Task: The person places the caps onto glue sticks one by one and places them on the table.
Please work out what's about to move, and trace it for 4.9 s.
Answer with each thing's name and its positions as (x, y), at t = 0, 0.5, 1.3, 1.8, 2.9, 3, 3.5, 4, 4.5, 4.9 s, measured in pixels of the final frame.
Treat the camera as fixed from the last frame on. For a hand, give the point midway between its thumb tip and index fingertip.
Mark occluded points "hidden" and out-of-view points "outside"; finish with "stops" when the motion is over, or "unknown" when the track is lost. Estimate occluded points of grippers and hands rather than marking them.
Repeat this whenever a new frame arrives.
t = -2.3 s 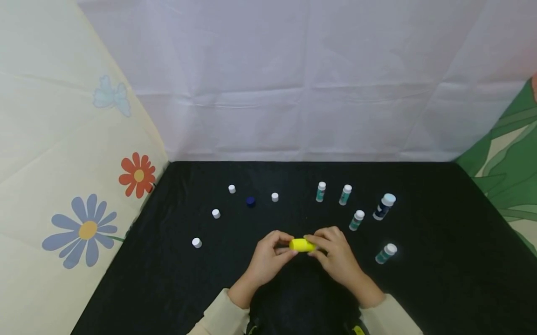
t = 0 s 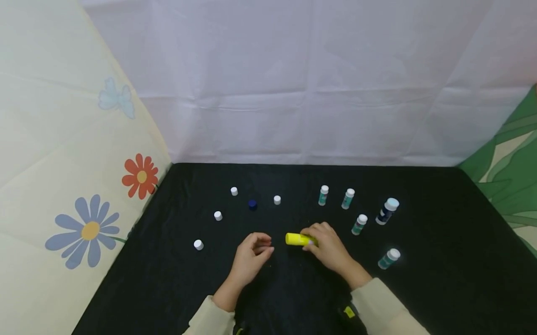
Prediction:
left hand: (282, 244) (271, 241) (262, 239) (252, 238) (231, 240) (229, 240) (223, 241) (218, 242) (213, 244) (212, 244)

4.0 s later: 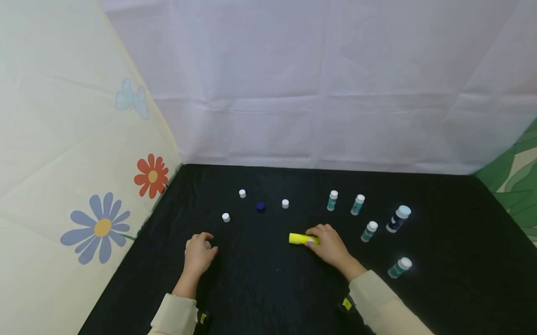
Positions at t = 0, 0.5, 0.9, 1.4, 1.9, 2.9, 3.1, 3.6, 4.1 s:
small white cap: (207, 245) (207, 244) (208, 245) (208, 247) (210, 247) (220, 245) (222, 244) (223, 244) (229, 244)
left hand: (225, 243) (220, 245) (219, 245) (219, 246) (221, 245) (230, 244) (231, 244) (233, 244) (239, 243)
right hand: (316, 240) (320, 239) (325, 240) (332, 241) (338, 241) (351, 240) (354, 239) (360, 237) (368, 236)

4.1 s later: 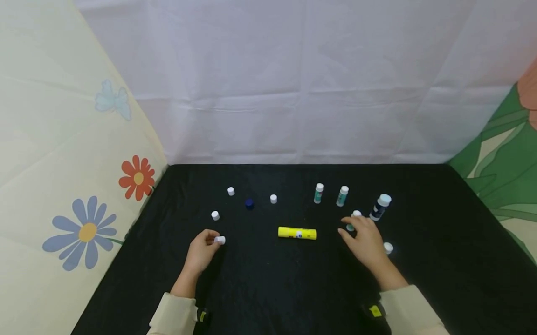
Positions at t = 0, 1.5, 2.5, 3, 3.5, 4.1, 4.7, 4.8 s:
small white cap: (220, 240) (229, 239) (232, 240) (232, 240) (233, 240) (236, 240) stops
left hand: (230, 240) (239, 239) (242, 239) (241, 240) (242, 239) (246, 240) stops
right hand: (352, 226) (377, 226) (383, 231) (387, 236) (389, 241) (393, 244) (395, 249) (394, 250)

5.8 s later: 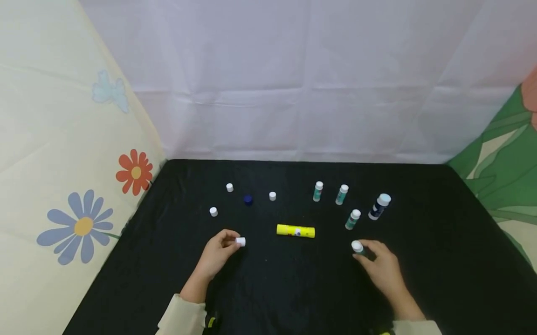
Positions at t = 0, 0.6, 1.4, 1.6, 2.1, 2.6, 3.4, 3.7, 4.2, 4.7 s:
small white cap: (241, 242) (243, 244) (247, 244) (248, 244) (251, 245) (253, 246) (258, 246) (258, 246) (261, 248) (262, 248)
teal glue stick: (360, 249) (356, 249) (351, 253) (349, 254) (343, 256) (338, 257) (329, 257) (327, 258) (324, 259) (323, 260)
left hand: (251, 241) (254, 242) (257, 242) (258, 243) (261, 244) (264, 245) (268, 245) (269, 246) (271, 247) (273, 248)
right hand: (369, 250) (364, 248) (357, 252) (355, 253) (349, 254) (345, 255) (335, 258) unknown

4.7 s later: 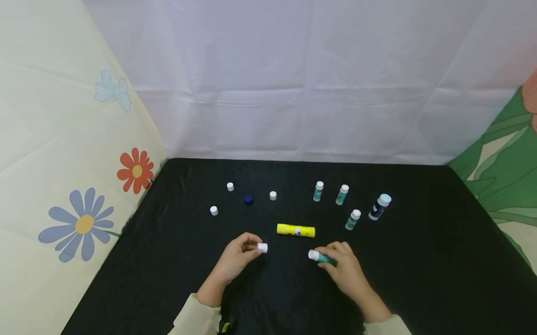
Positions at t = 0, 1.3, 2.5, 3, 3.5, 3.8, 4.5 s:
small white cap: (263, 248) (267, 250) (273, 254) (274, 255) stops
teal glue stick: (323, 259) (319, 261) (316, 263) (315, 263) (313, 264) stops
left hand: (273, 247) (278, 250) (283, 254) (285, 255) stops
right hand: (329, 259) (325, 261) (322, 264) (321, 264) stops

